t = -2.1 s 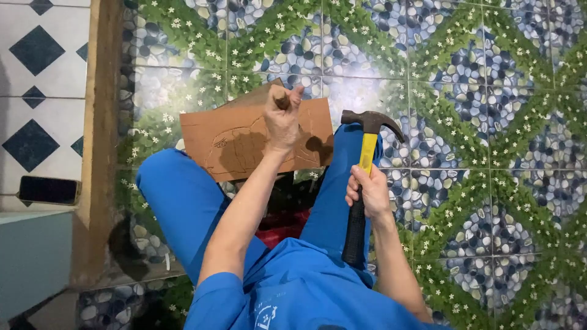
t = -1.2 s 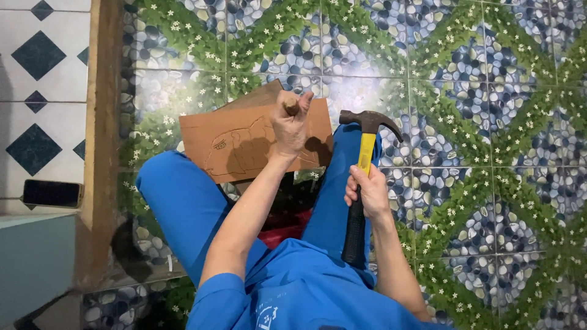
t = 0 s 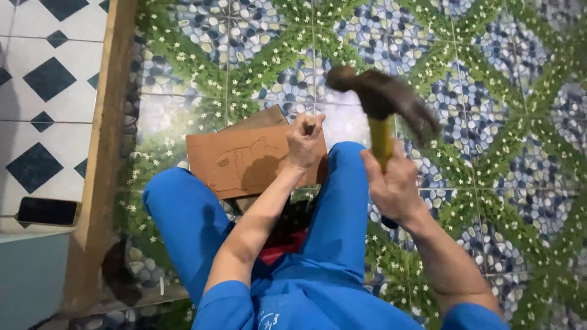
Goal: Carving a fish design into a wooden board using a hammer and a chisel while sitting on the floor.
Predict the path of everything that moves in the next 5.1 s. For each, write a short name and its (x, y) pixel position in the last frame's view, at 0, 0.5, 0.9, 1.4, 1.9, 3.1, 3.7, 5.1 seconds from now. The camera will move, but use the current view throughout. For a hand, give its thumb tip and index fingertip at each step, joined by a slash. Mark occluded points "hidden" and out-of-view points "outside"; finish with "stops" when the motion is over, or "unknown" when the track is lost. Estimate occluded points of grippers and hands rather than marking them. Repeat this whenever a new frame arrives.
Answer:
claw hammer with yellow and black handle: (382, 147) (376, 148) (372, 161) (369, 178) (369, 177) (380, 177) stops
wooden-handled chisel: (308, 129) (309, 130) (295, 121) (263, 133) (274, 130) (336, 164) (333, 156) (327, 148)
left hand: (325, 117)/(315, 130) (324, 119)/(318, 131) (313, 108)/(303, 121) (238, 103)/(247, 117) (288, 117)/(274, 123) (364, 168)/(352, 173) (360, 157)/(347, 164) (353, 140)/(340, 152)
right hand: (364, 152)/(367, 159) (360, 153)/(366, 155) (359, 165)/(361, 179) (360, 177)/(359, 183) (361, 176)/(359, 181) (374, 179)/(373, 183) stops

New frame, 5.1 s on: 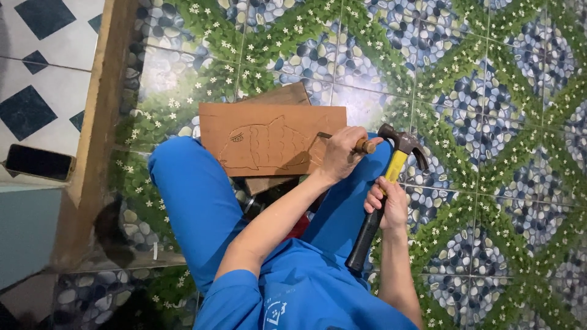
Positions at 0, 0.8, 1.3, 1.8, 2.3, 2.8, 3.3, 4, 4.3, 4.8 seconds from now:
claw hammer with yellow and black handle: (392, 176) (403, 173) (414, 163) (415, 163) (438, 161) (395, 162) (422, 160) (381, 175) stops
wooden-handled chisel: (347, 141) (345, 135) (348, 136) (346, 134) (346, 127) (344, 123) (339, 125) (279, 108) (282, 104) (293, 103)
left hand: (377, 137)/(360, 148) (375, 134)/(357, 139) (375, 140)/(362, 141) (375, 130)/(362, 137) (370, 120)/(353, 133) (362, 119)/(350, 130) (360, 121)/(344, 131) (283, 90)/(265, 85) (287, 78)/(276, 82) (307, 82)/(299, 80)
right hand: (383, 178)/(380, 182) (391, 176)/(390, 179) (397, 168)/(394, 174) (397, 169)/(396, 175) (412, 169)/(407, 172) (380, 170)/(381, 176) (400, 167)/(393, 186) (371, 174)/(370, 178) stops

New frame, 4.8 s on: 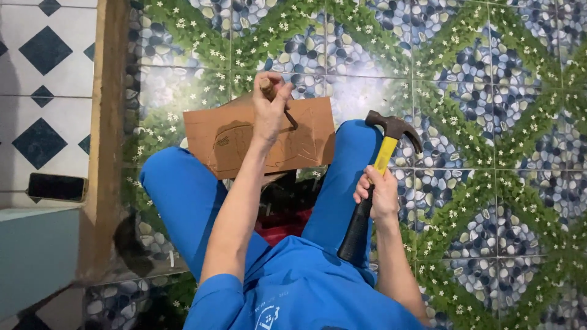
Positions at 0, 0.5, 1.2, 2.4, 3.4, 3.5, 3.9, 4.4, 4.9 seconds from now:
claw hammer with yellow and black handle: (381, 165) (380, 165) (386, 158) (387, 154) (371, 168) (371, 169) (371, 168) (369, 170) (358, 148)
wooden-handled chisel: (280, 105) (285, 106) (317, 122) (308, 114) (276, 107) (277, 108) (282, 106) (293, 113) (308, 113)
left hand: (289, 82)/(282, 81) (305, 86)/(299, 97) (343, 114)/(323, 127) (326, 100)/(315, 113) (284, 82)/(280, 99) (287, 82)/(283, 99) (300, 87)/(291, 101) (314, 94)/(304, 113) (329, 102)/(315, 112)
right hand: (370, 166)/(369, 171) (369, 167)/(368, 171) (372, 166)/(368, 177) (372, 159)/(371, 177) (360, 169)/(360, 173) (360, 170)/(360, 174) (360, 169)/(359, 173) (359, 169)/(359, 175) (345, 162)/(354, 158)

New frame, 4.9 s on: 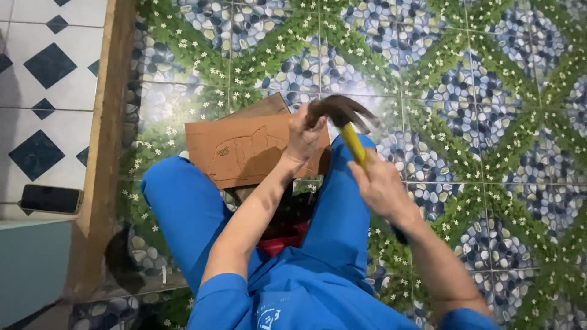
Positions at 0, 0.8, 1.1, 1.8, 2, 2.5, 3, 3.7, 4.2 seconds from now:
claw hammer with yellow and black handle: (358, 151) (369, 151) (365, 171) (371, 165) (378, 166) (383, 169) stops
wooden-handled chisel: (310, 122) (299, 115) (274, 119) (321, 142) (340, 156) (337, 155) (332, 151) (331, 148) (330, 145)
left hand: (329, 112)/(317, 121) (320, 102)/(307, 115) (264, 85)/(264, 99) (340, 154)/(342, 141) (360, 165)/(358, 160) (358, 159)/(360, 160) (355, 156)/(356, 160) (354, 151)/(352, 152) (352, 145)/(349, 145)
right hand: (346, 164)/(354, 161) (358, 160)/(360, 172) (355, 172)/(355, 176) (363, 167)/(361, 171) (371, 168)/(369, 171) (379, 169)/(376, 175) stops

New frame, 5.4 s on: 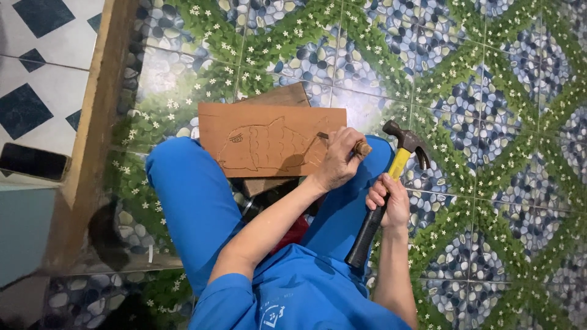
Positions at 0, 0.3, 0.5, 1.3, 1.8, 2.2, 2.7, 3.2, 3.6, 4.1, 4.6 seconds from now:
claw hammer with yellow and black handle: (394, 173) (394, 173) (394, 173) (443, 160) (407, 166) (407, 171) (405, 171) (398, 169) (397, 142) (394, 141) (396, 166)
wooden-handled chisel: (345, 142) (345, 142) (345, 142) (342, 124) (320, 101) (323, 99) (320, 100) (323, 102) (330, 111) (327, 110) (337, 141)
left hand: (371, 143)/(366, 147) (371, 143)/(366, 147) (372, 143)/(367, 146) (357, 126)/(350, 126) (338, 99)/(333, 100) (341, 98)/(335, 99) (338, 98)/(333, 100) (341, 101)/(335, 103) (346, 112)/(340, 111) (343, 114)/(338, 111) (362, 148)/(362, 151)
right hand: (388, 175)/(383, 178) (388, 174)/(383, 178) (387, 174)/(383, 177) (415, 171)/(409, 179) (391, 174)/(385, 184) (392, 177)/(387, 185) (390, 175)/(385, 185) (384, 174)/(380, 184) (382, 146)/(382, 153) (380, 151)/(380, 151) (381, 171)/(380, 182)

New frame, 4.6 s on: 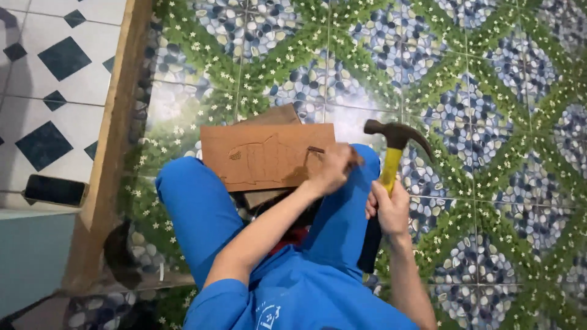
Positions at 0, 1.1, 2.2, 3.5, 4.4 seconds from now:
claw hammer with yellow and black handle: (389, 174) (376, 194) (375, 191) stops
wooden-handled chisel: (334, 155) (270, 135) (302, 113) (301, 114) (312, 111)
left hand: (357, 160)/(358, 163) (307, 144)/(296, 131) (319, 114)/(314, 109) (317, 97)/(308, 108) (336, 103)/(322, 116)
right hand: (375, 180)/(375, 190) (367, 195)/(366, 200) (365, 192)/(365, 198) stops

